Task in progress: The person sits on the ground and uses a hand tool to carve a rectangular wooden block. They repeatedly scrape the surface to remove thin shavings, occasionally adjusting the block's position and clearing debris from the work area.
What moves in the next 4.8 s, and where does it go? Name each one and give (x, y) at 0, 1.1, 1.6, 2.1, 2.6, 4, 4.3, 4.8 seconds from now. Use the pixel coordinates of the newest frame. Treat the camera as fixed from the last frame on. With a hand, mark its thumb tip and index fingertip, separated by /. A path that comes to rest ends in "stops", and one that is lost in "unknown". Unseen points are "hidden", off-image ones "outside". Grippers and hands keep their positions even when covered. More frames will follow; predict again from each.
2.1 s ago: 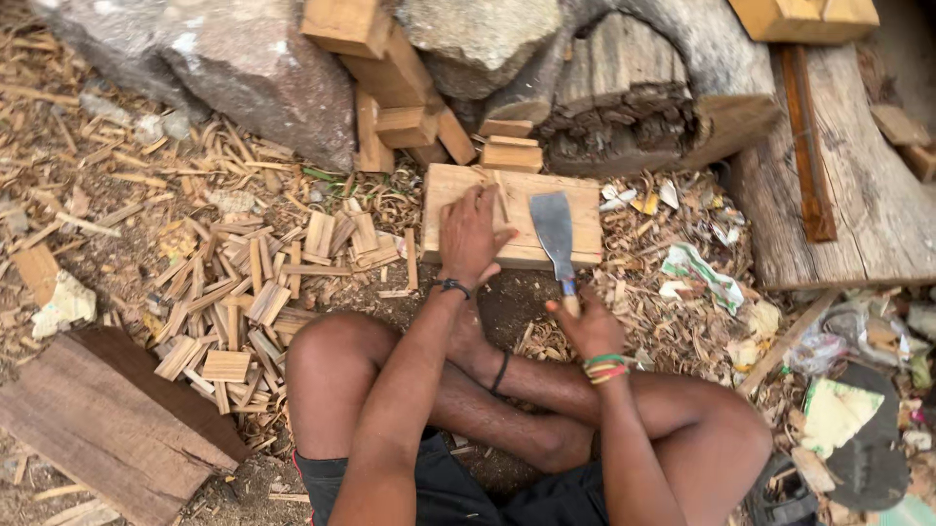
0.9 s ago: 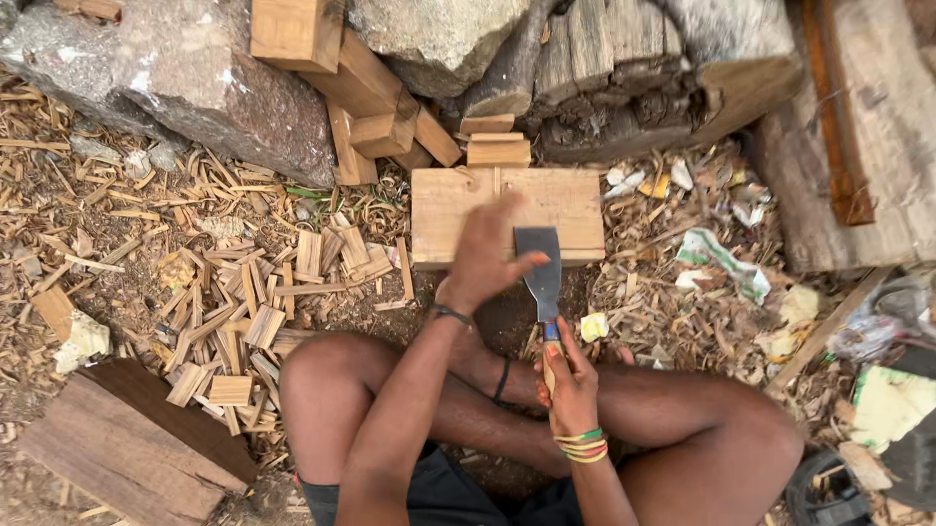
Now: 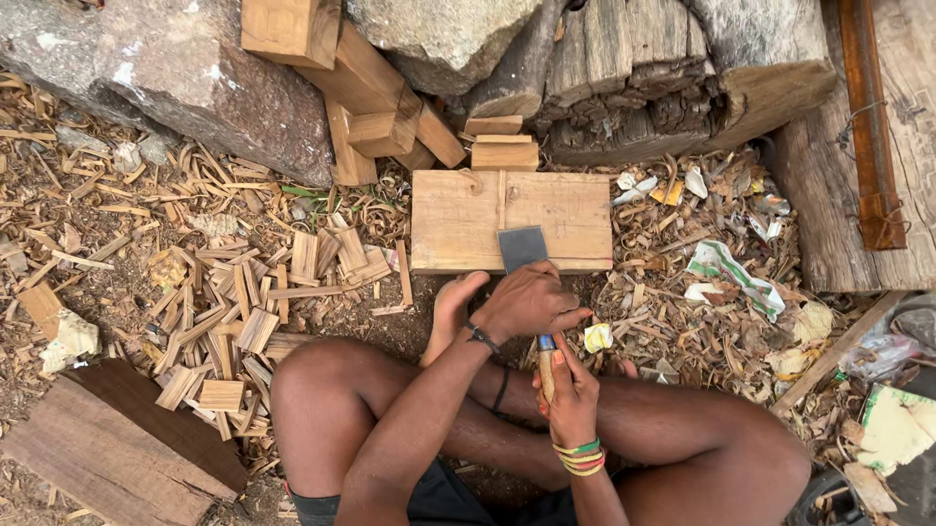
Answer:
wide-bladed chisel with wooden handle: (535, 300) (521, 285) (522, 239) (570, 248) (572, 290) (527, 295) (523, 287) (514, 252)
thin pale wooden strip: (502, 197) (502, 197) (502, 197) (502, 197) (501, 196) (465, 191) stops
left hand: (589, 318)/(558, 315) (570, 287)/(552, 280) (574, 234)/(562, 233) (548, 244)/(539, 222) (510, 238)/(505, 201) (582, 296)/(560, 287) (575, 277)/(554, 275) (568, 227)/(556, 226)
right hand: (557, 353)/(551, 331) (529, 338)/(533, 312) (530, 292)/(534, 268) (574, 293)/(577, 270) (581, 344)/(584, 317) (542, 357)/(544, 330) (532, 344)/(536, 316) (522, 303)/(528, 278)

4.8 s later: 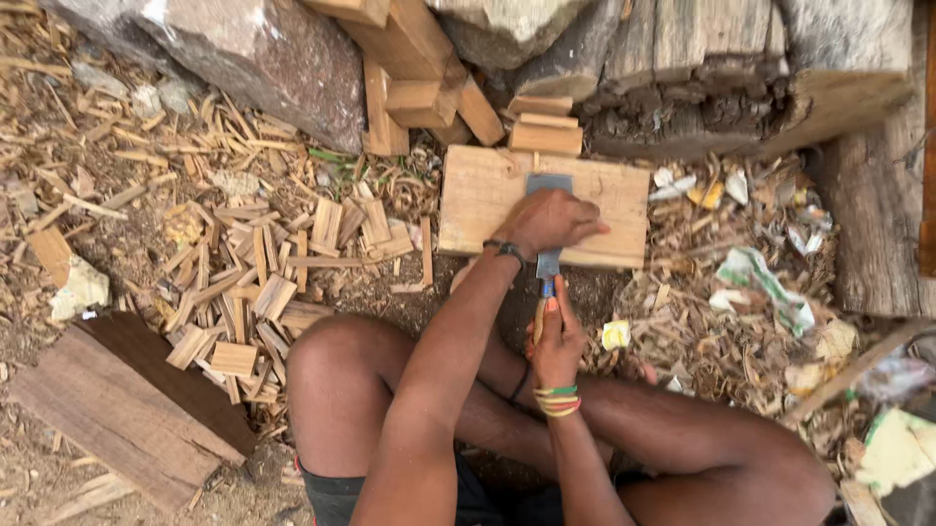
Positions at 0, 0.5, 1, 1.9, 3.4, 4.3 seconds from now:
wide-bladed chisel with wooden handle: (548, 248) (559, 236) (606, 286) (563, 278) (583, 237) (600, 290)
thin pale wooden strip: (535, 165) (543, 182) (547, 192) (544, 183) (544, 183) (549, 201)
left hand: (609, 229)/(594, 225) (622, 221)/(612, 204) (546, 228)/(536, 170) (623, 303)/(600, 287) (601, 246)/(598, 220) (550, 237)/(556, 198)
right hand: (552, 302)/(559, 276) (558, 295)/(572, 269) (598, 337)/(609, 319) (571, 339)/(562, 322) (581, 291)/(565, 290) (599, 346)/(593, 334)

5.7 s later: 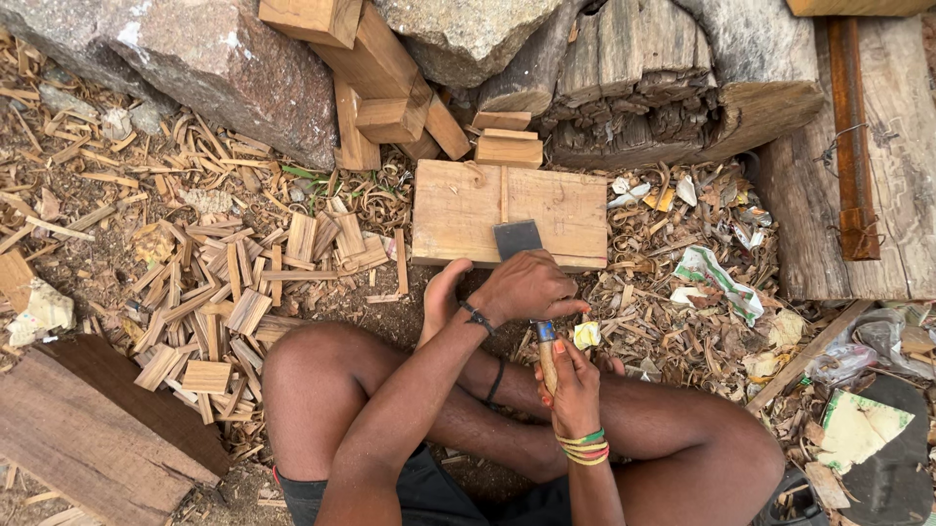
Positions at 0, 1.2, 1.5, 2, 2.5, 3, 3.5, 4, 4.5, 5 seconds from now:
wide-bladed chisel with wooden handle: (535, 292) (528, 281) (527, 272) (521, 238) (509, 236) (595, 279) (574, 294) (550, 295) (528, 293) (523, 291)
left hand: (586, 312)/(553, 302) (580, 286)/(554, 283) (578, 280)/(546, 274) (573, 252)/(537, 243) (565, 240)/(552, 228) (509, 236)/(506, 198) (513, 230)/(513, 192) (566, 281)/(566, 210) (587, 311)/(586, 263) (582, 308)/(580, 269)
right hand: (559, 342)/(539, 341) (546, 330)/(529, 330) (540, 322)/(523, 323) (533, 294)/(519, 292) (525, 282)/(511, 286) (595, 330)/(582, 331) (583, 348)/(567, 348) (563, 346)/(554, 333) (545, 345)/(533, 338) (533, 348)/(521, 338)

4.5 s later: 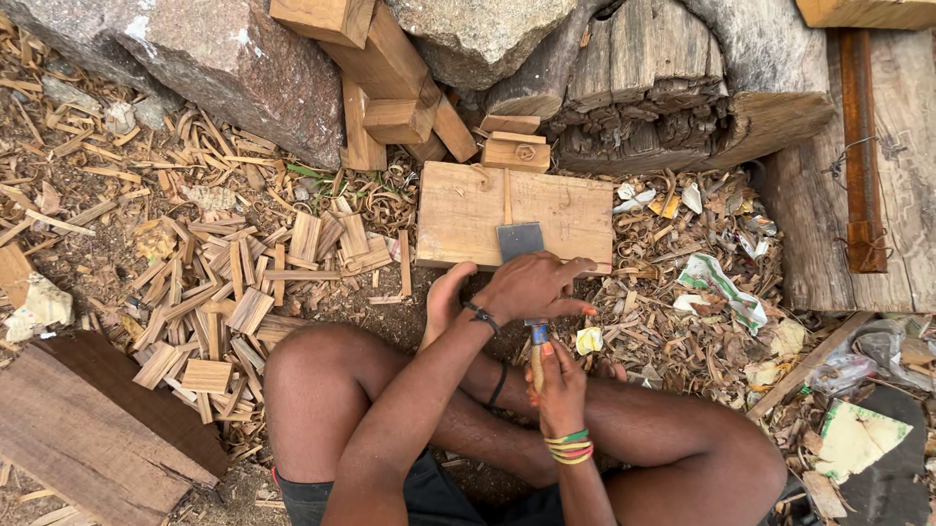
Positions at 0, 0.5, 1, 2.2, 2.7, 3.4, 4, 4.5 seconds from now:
wide-bladed chisel with wooden handle: (532, 295) (527, 293) (527, 290) (645, 261) (591, 268) (558, 250) (562, 247) (570, 240)
thin pale wooden strip: (507, 196) (507, 196) (507, 196) (507, 196) (503, 196) (582, 158) outside hidden
left hand: (592, 315)/(591, 266) (587, 311)/(585, 271) (588, 303)/(576, 272) (584, 299)/(578, 259) (507, 227)/(486, 209) (554, 189)/(549, 181) outside (614, 211)/(605, 191)
right hand: (548, 347)/(536, 339) (536, 350)/(523, 340) (535, 347)/(523, 337) (630, 313)/(609, 315) (583, 314)/(568, 310) (552, 296)/(541, 292) (552, 284)/(539, 294) (562, 287)/(550, 290)

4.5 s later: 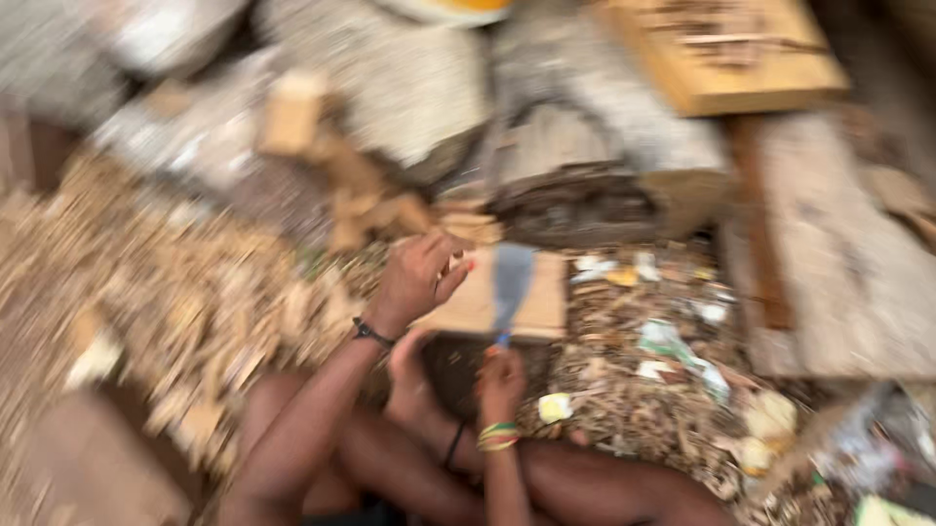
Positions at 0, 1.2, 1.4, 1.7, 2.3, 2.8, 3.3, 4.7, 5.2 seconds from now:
wide-bladed chisel with wooden handle: (506, 310) (492, 302) (487, 304) (491, 300) (488, 304) (488, 306) (502, 315) (496, 325) (501, 326)
short brown wooden strip: hidden hidden hidden hidden hidden (169, 331) (305, 279) (447, 252) (453, 251)
left hand: (473, 265)/(467, 250) (174, 341)/(152, 322) (189, 342)/(179, 345) (172, 342)/(178, 331) (203, 344)/(184, 342) (178, 329)/(175, 333) (324, 280)/(324, 274) (442, 276)/(441, 256) (459, 278)/(458, 258)
right hand: (498, 351)/(489, 354) (483, 338)/(484, 348) (477, 340)/(477, 348) (482, 338)/(483, 347) (477, 341)/(479, 347) (479, 343)/(479, 349) (496, 355)/(493, 362) (499, 374)/(496, 371) (501, 373)/(500, 371)

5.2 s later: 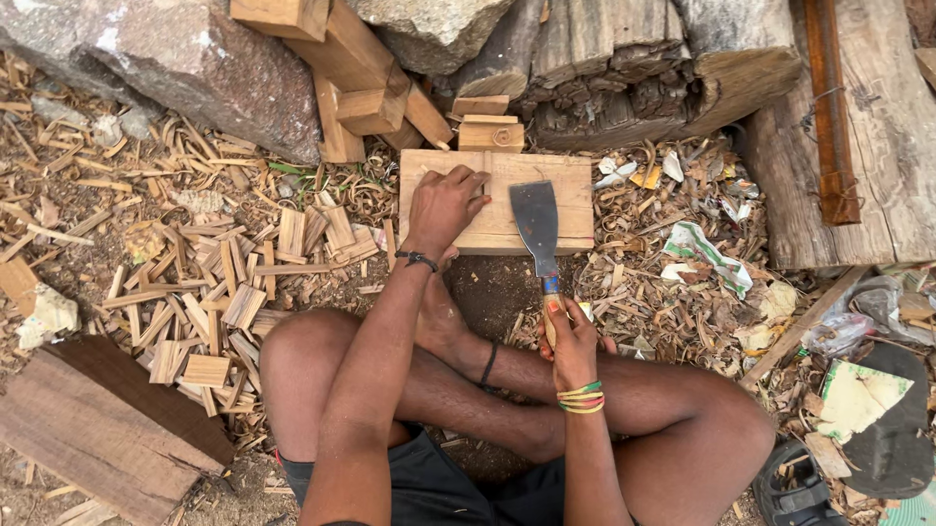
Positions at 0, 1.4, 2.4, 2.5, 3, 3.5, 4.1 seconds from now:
wide-bladed chisel with wooden handle: (544, 253) (516, 268) (512, 232) (527, 238) (530, 269) (527, 268) (512, 258)
left hand: (488, 202)/(484, 178) (569, 286)/(536, 275) (569, 243)/(556, 219) (584, 258)/(568, 238) (583, 281)/(549, 284) (573, 282)/(537, 278) (564, 260)/(533, 262)
right hand: (553, 303)/(546, 300) (531, 324)/(519, 319) (530, 286)/(516, 290) (541, 289)/(526, 294) (550, 321)/(537, 326) (545, 321)/(533, 326) (520, 320)/(509, 325)

